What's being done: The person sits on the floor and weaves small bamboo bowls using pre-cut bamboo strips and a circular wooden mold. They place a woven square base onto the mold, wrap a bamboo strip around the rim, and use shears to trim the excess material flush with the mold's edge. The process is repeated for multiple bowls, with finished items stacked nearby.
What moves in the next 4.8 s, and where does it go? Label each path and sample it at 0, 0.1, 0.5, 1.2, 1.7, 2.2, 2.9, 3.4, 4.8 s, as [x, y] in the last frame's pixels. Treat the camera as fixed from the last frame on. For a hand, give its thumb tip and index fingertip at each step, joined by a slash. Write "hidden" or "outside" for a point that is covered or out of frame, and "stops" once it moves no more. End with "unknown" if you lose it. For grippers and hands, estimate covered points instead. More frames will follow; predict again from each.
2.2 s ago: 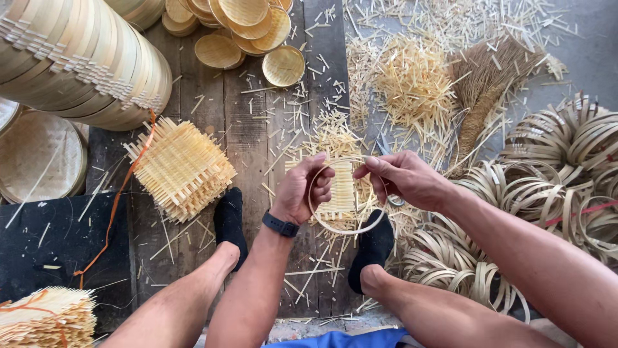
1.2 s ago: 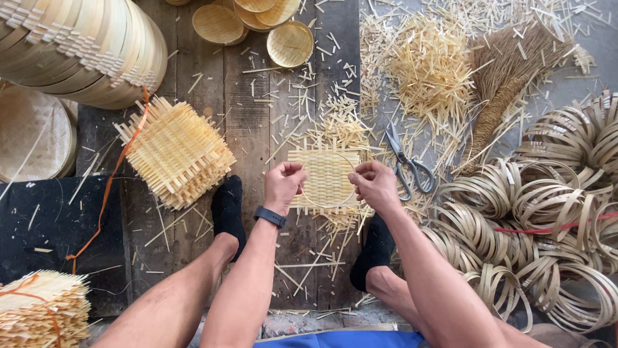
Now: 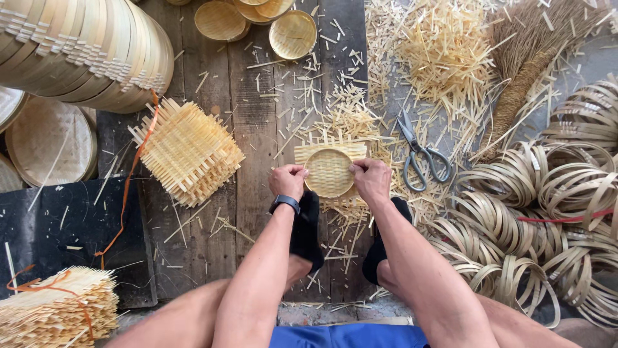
thin bamboo rim ring: [329, 173] [330, 174] [330, 175] [332, 171] [335, 170] [331, 170] [317, 163] [328, 159] [333, 163]
woven bamboo bowl base: [329, 171] [329, 171] [329, 171] [323, 154] [324, 150] [324, 146] [331, 156] [357, 115] [358, 126]
round wooden mold with handle: hidden hidden hidden hidden hidden hidden [316, 161] [329, 161] [336, 165]
metal shears: [418, 153] [418, 153] [418, 153] [418, 153] [418, 153] [418, 153] [418, 153] [408, 159] [382, 165]
left hand: [307, 171]/[301, 169] [307, 171]/[302, 169] [305, 173]/[302, 169] [326, 153]/[325, 145] [327, 146]/[323, 149] [324, 147]/[324, 148] [321, 190]/[323, 184] [333, 177]/[330, 151] [329, 176]/[334, 153]
right hand: [352, 166]/[355, 162] [353, 167]/[356, 163] [351, 168]/[355, 164] [325, 190]/[323, 205] [347, 170]/[349, 181] [346, 153]/[350, 163] [427, 170]/[432, 175] [407, 190]/[418, 180] [394, 175]/[406, 166]

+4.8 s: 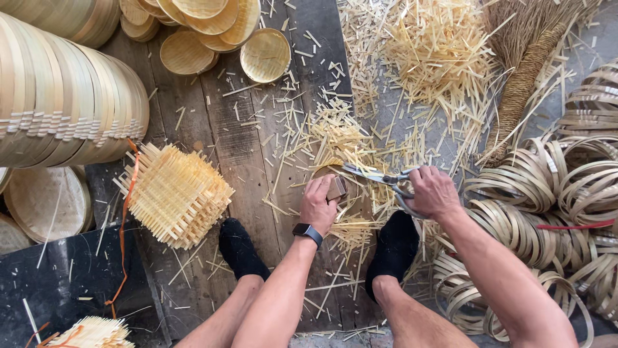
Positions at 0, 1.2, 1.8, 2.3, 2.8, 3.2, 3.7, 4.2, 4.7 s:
thin bamboo rim ring: [333, 186] [332, 184] [334, 185] [340, 189] [342, 191] [335, 190] [334, 191] [345, 199] [343, 206]
woven bamboo bowl base: [333, 182] [333, 181] [334, 182] [340, 189] [342, 191] [335, 190] [334, 190] [345, 199] [344, 206]
round wooden mold with handle: [336, 188] [330, 186] [332, 191] [336, 193] [337, 197] [330, 192] [330, 194] [339, 206] [336, 207]
metal shears: [388, 181] [385, 182] [381, 181] [377, 181] [376, 183] [380, 184] [394, 171] [411, 156] [411, 156]
left hand: [331, 199]/[333, 175] [338, 206]/[339, 181] [328, 202]/[338, 180] [343, 202]/[344, 182] [331, 205]/[340, 185] [339, 204]/[342, 188] [331, 205]/[343, 196] [326, 189]/[326, 181] [322, 185]/[323, 181]
right hand: [403, 188]/[417, 176] [405, 185]/[415, 183] [392, 189]/[409, 181] [385, 192]/[406, 178] [387, 195]/[408, 180] [393, 195]/[410, 182] [406, 186]/[424, 180] [358, 193]/[361, 183] [358, 190]/[357, 194]

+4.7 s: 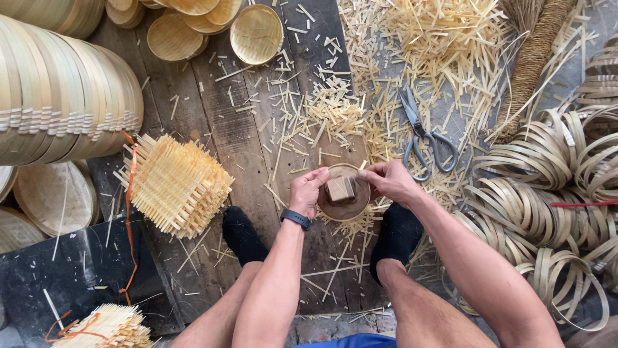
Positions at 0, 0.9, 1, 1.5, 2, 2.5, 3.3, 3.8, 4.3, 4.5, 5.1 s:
thin bamboo rim ring: [343, 191] [338, 184] [338, 187] [318, 192] outside stops
woven bamboo bowl base: [343, 191] [335, 180] [337, 180] [318, 192] outside stops
round wooden mold with handle: [342, 191] [345, 190] [341, 195] [355, 192] [333, 193] [319, 193] [316, 189] stops
orange plastic string: [127, 211] [127, 211] [127, 211] [127, 211] [127, 211] [127, 211] [55, 172] outside outside stops
woven bamboo bowl base: hidden hidden hidden hidden hidden [164, 185] [164, 185] [164, 185] [164, 185] [166, 179] [118, 174]
left hand: [325, 170]/[327, 166] [323, 185]/[324, 183] [326, 176]/[332, 178] [302, 162]/[307, 173] [308, 167]/[313, 179] [192, 180]/[184, 179] outside [383, 106]/[347, 35] [154, 197]/[143, 199] [157, 203]/[146, 205] [122, 194]/[116, 197]
right hand: [361, 173]/[360, 178] [342, 197]/[358, 184] [340, 204]/[358, 191] [376, 187]/[364, 193] [361, 191]/[349, 184] [346, 188]/[345, 193] [354, 195]/[352, 206] [350, 194]/[352, 206] [342, 197]/[343, 203] [340, 197]/[340, 204] [348, 192]/[347, 195]

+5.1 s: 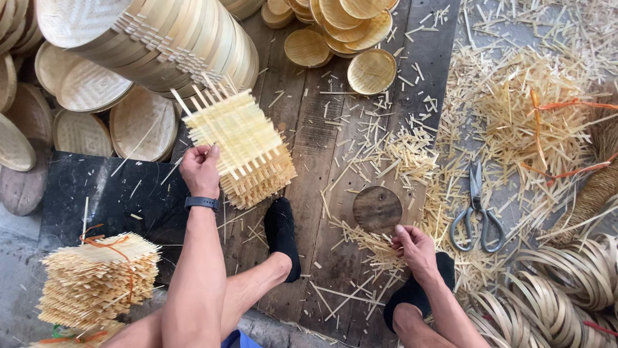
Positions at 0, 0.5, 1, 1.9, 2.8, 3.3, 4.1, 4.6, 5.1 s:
woven bamboo bowl base: [232, 130] [387, 207] [387, 206] [398, 204] stops
thin bamboo rim ring: hidden hidden hidden outside [502, 231] [440, 263] [419, 212] [415, 232] [415, 219]
left hand: [218, 147]/[211, 148] [361, 205]/[356, 200] [359, 206]/[355, 200] [327, 189]/[324, 184] [451, 213]/[470, 214] [436, 199]/[407, 214] [386, 180]/[395, 192] [405, 193]/[393, 206] [387, 196]/[384, 188]
right hand: [399, 229]/[395, 231] [408, 215]/[410, 214] [409, 213]/[412, 211] outside [551, 257]/[525, 245] [445, 235]/[453, 225] [465, 216]/[440, 217] [445, 208]/[452, 237] [452, 221]/[451, 220]

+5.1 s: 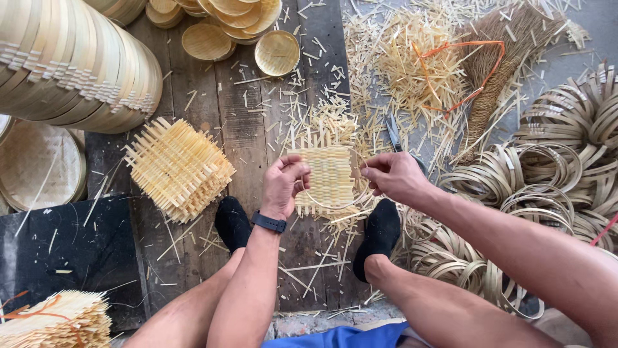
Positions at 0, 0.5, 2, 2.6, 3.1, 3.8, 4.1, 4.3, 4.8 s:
metal shears: [397, 143] [397, 143] [397, 143] [397, 143] [397, 143] [397, 143] [397, 143] [397, 143] [394, 155]
woven bamboo bowl base: [324, 176] [324, 176] [324, 176] [325, 171] [320, 172] [317, 173] [316, 178] [318, 178] [322, 162]
thin bamboo rim ring: [334, 179] [320, 175] [318, 179] [322, 176] [321, 174] [317, 174] [317, 179] [318, 179] [322, 167]
left hand: [304, 166]/[299, 160] [297, 175]/[293, 166] [296, 179]/[291, 175] [320, 153]/[320, 147] [316, 150]/[313, 153] [299, 160]/[295, 162] [297, 166]/[298, 169] [305, 167]/[301, 163] [323, 194]/[331, 190]
right hand: [365, 171]/[364, 171] [341, 169]/[343, 165] [338, 173]/[342, 170] [318, 196]/[318, 211] [334, 155]/[339, 162] [318, 146]/[324, 151] [314, 153]/[322, 158] [356, 134]/[357, 141] [397, 175]/[405, 169]

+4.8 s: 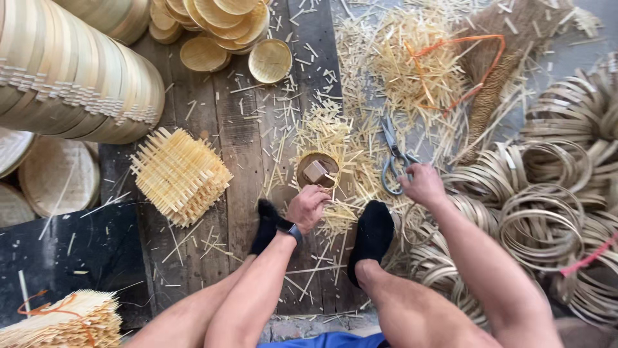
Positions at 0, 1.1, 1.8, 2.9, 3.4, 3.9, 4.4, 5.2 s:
metal shears: [396, 157] [363, 181] [365, 182] [368, 170] [367, 171] [360, 172] [357, 171] [364, 171]
left hand: [320, 197]/[327, 193] [326, 173]/[308, 159] [327, 177]/[311, 160] [333, 177]/[311, 158] [331, 181]/[319, 162] [318, 183]/[330, 169] [325, 190]/[321, 167] [325, 188]/[318, 170]
right hand: [398, 177]/[407, 171] [361, 198]/[385, 187] [366, 194]/[388, 193] [384, 174]/[395, 171] [379, 176]/[391, 171] [371, 182]/[387, 170] [368, 181]/[384, 171] [378, 180]/[391, 172]

